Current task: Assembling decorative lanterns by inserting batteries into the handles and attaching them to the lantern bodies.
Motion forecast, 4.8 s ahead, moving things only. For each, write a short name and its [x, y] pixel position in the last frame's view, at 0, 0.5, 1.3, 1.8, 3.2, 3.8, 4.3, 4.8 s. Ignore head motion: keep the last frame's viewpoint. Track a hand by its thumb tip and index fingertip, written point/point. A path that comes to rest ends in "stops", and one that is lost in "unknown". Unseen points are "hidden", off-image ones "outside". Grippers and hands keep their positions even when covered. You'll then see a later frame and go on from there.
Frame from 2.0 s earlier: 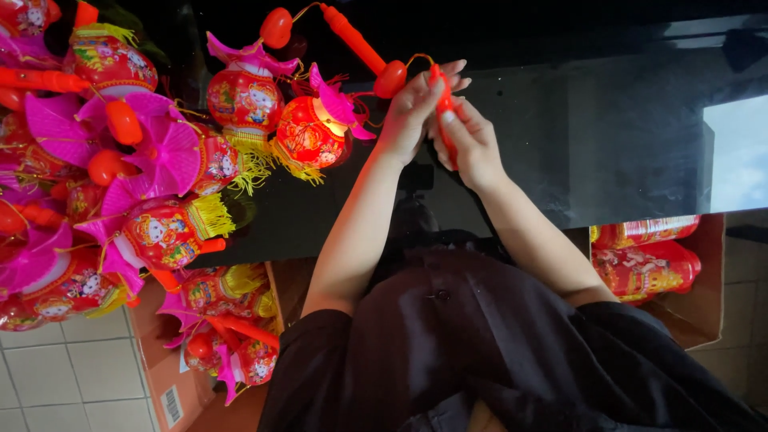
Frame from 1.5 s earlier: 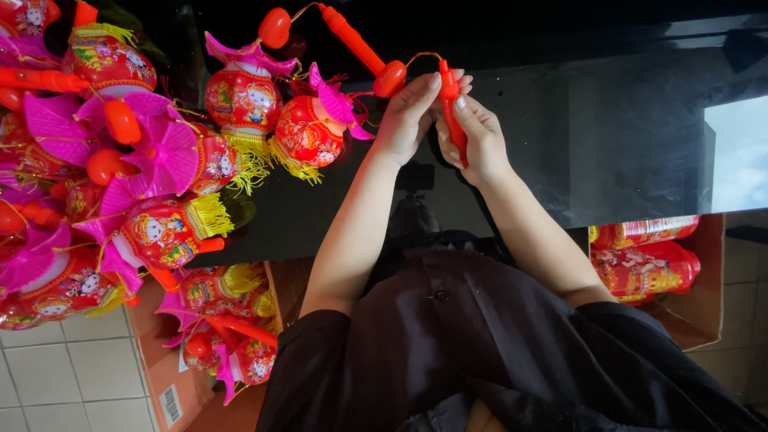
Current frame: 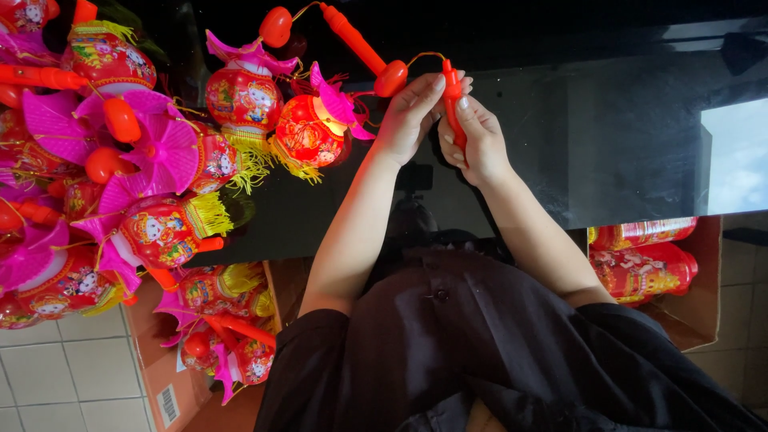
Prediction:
red lantern with pink roof: [312, 128] [312, 128] [312, 128] [320, 123] [389, 120] [390, 122] [409, 144] [402, 152]
red lantern handle: [455, 110] [455, 112] [458, 102] [456, 107] [462, 108] [456, 111] [455, 100] [470, 144]
left hand: [441, 82]/[461, 77] [440, 83]/[460, 77] [448, 91]/[458, 83] [357, 145]/[301, 78] [388, 128]/[382, 107] [389, 129]/[381, 107] [415, 178]/[381, 98] [383, 182]/[387, 181]
right hand: [461, 97]/[447, 118] [458, 100]/[447, 118] [465, 95]/[446, 113] [460, 97]/[438, 97] [480, 83]/[442, 95] [471, 92]/[439, 98] [479, 169]/[473, 127] [479, 212]/[462, 206]

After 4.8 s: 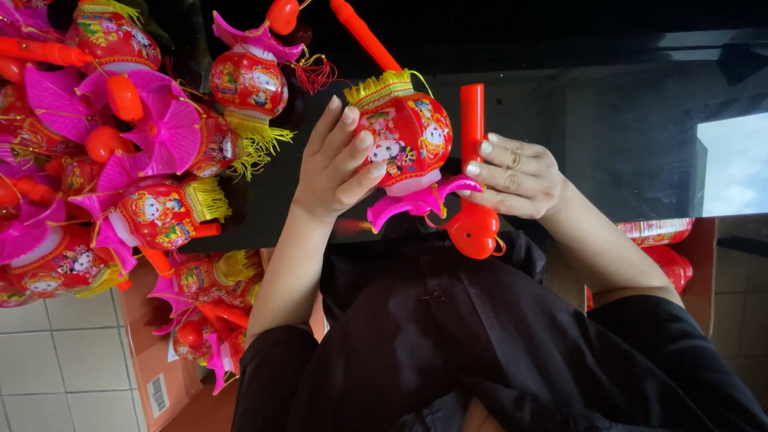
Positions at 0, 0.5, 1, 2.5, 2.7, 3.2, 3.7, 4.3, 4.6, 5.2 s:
red lantern with pink roof: [406, 142] [416, 127] [388, 127] [315, 94] stops
red lantern handle: [473, 134] [500, 119] [467, 96] [458, 92] [460, 89] [467, 91] [450, 56] [463, 78] stops
left hand: [385, 170]/[390, 167] [427, 177]/[394, 105] [403, 142]/[368, 120] [453, 65]/[468, 52] [455, 61]/[469, 50] [465, 52]/[480, 60] [437, 47]/[446, 25] [432, 57]/[443, 39] [431, 52]/[440, 37] [427, 51]/[438, 40]
right hand: [480, 202]/[463, 197] [479, 146]/[482, 131] [473, 74]/[452, 80] [462, 74]/[449, 97] [466, 77]/[451, 90] [466, 69]/[450, 79] [461, 77]/[460, 71] [464, 92]/[485, 83] [473, 82]/[487, 90] [469, 92]/[485, 81]

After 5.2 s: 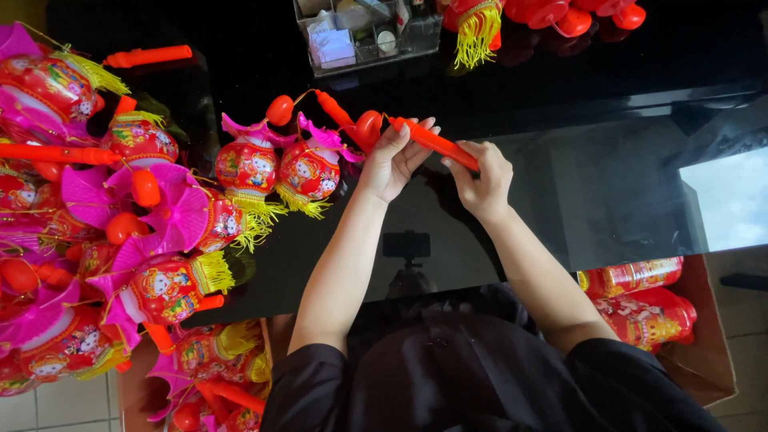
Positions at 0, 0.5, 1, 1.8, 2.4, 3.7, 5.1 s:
red lantern handle: [437, 144] [434, 145] [434, 160] [435, 124] [423, 151] [452, 161] [427, 150]
pair of blue and white batteries: hidden hidden hidden [408, 164] [410, 141] [422, 134] [427, 132]
left hand: [406, 127]/[415, 118] [403, 127]/[413, 120] [399, 122]/[414, 120] [408, 126]/[434, 133] [401, 124]/[416, 119] [403, 127]/[407, 118] [405, 129]/[407, 112]
right hand: [446, 157]/[458, 147] [439, 165]/[451, 152] [434, 172]/[438, 164] [432, 112]/[439, 113] [408, 163]/[421, 137] [439, 168]/[445, 149] [433, 165]/[440, 153]

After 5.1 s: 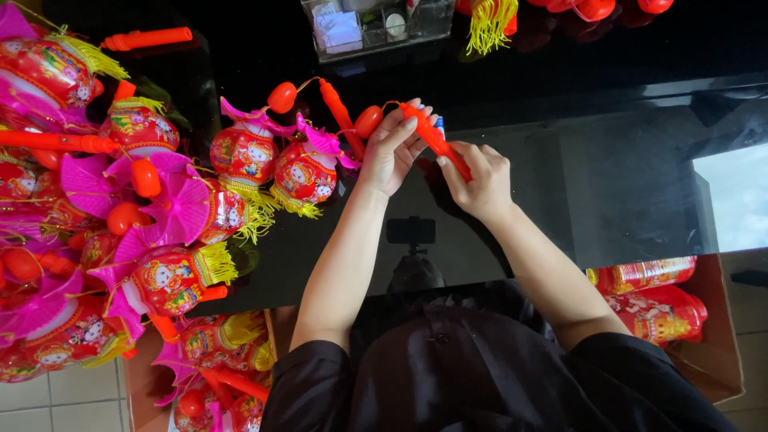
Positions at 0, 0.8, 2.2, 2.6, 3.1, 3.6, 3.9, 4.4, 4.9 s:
red lantern with pink roof: [306, 172] [306, 172] [306, 172] [306, 172] [306, 172] [306, 172] [353, 154] [457, 249] [398, 214]
red lantern handle: [437, 143] [435, 142] [442, 139] [437, 140] [438, 142] [451, 135] [465, 140] [558, 177] [472, 192]
left hand: [414, 120]/[416, 101] [416, 125]/[416, 103] [421, 124]/[417, 101] [419, 124]/[416, 101] [424, 126]/[420, 105] [436, 135]/[433, 104] [457, 215]/[476, 172] [418, 308]/[401, 179] [399, 222]/[387, 195]
right hand: [443, 158]/[450, 146] [444, 156]/[447, 155] [439, 151]/[449, 131] [435, 157]/[442, 133] [433, 158]/[445, 133] [449, 154]/[452, 132] [476, 162]/[467, 128] [551, 196]/[524, 155] [480, 194]/[456, 182]

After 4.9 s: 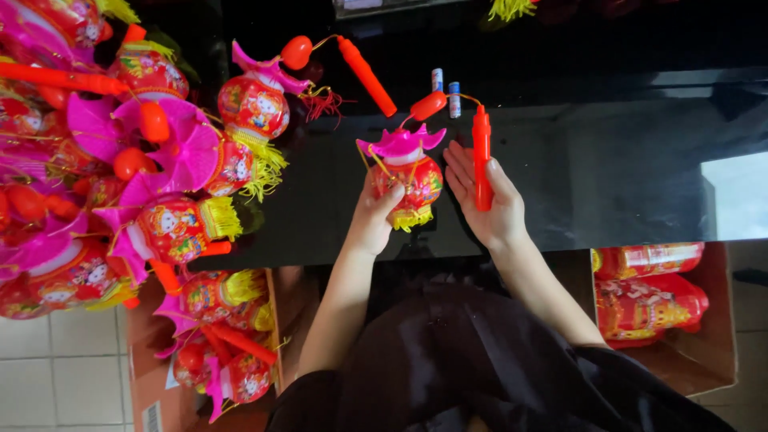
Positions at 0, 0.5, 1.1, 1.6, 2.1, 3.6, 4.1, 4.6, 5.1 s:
red lantern with pink roof: [406, 180] [422, 191] [441, 174] [241, 151] [184, 204] [243, 388] stops
red lantern handle: [482, 158] [479, 180] [509, 189] [259, 147] [137, 181] hidden hidden hidden hidden
red lantern with pink roof: [254, 106] [254, 106] hidden hidden hidden [408, 95] [435, 116] [399, 107] [379, 83]
red lantern handle: [366, 76] [366, 76] [366, 76] [366, 76] [366, 76] [489, 16] [477, 40] [456, 47] [438, 25]
left hand: [406, 187]/[395, 161] [405, 211]/[402, 160] [419, 235]/[387, 142] [215, 193]/[161, 166] [190, 217]/[91, 238] [353, 159]/[290, 111] [353, 156]/[355, 139] [400, 142]/[389, 86] [390, 119]/[355, 61]
right hand: [490, 163]/[466, 150] [457, 202]/[460, 166] [485, 192]/[510, 146] [268, 147]/[252, 129] [215, 204]/[191, 172] [506, 39]/outside [492, 33]/outside [472, 37]/[458, 23] [409, 81]/[415, 53]

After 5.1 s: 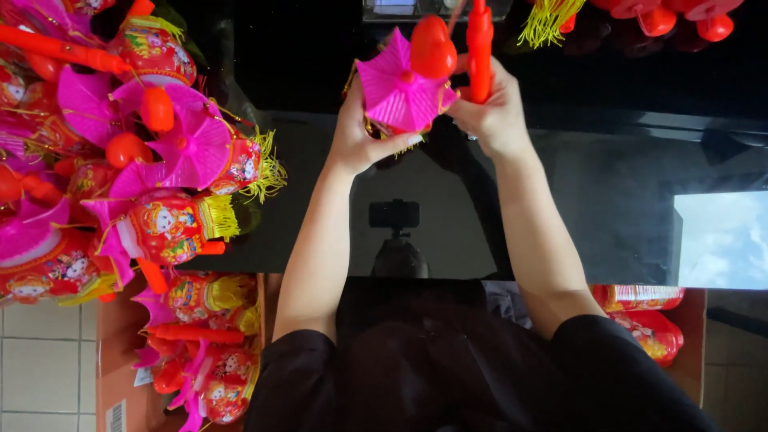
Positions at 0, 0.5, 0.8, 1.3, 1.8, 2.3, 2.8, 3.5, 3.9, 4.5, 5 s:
red lantern with pink roof: [402, 94] [394, 90] [406, 96] [361, 77] [384, 107] [382, 102] [411, 96] [427, 87] [443, 81] [430, 86] [455, 62]
red lantern handle: [480, 50] [498, 54] [477, 53] [490, 66] [480, 59] [485, 63] [466, 89] [477, 92] [500, 87] [481, 93] [510, 69]
left hand: [415, 136]/[387, 72] [413, 127]/[378, 73] [421, 129]/[386, 71] [389, 105]/[340, 63] [373, 136]/[378, 98] [356, 127]/[365, 89] [384, 113]/[385, 77] [427, 135]/[407, 164] [412, 147]/[414, 145] [428, 160]/[444, 130] [401, 140]/[413, 139]
right hand: [440, 100]/[451, 73] [468, 73]/[463, 83] [449, 82]/[455, 86] [460, 101]/[465, 86] [451, 96]/[451, 63] [446, 103]/[450, 71] [431, 124]/[437, 49] [449, 86]/[455, 67] [475, 80]/[477, 55] [451, 93]/[470, 55] [475, 74]/[492, 30]

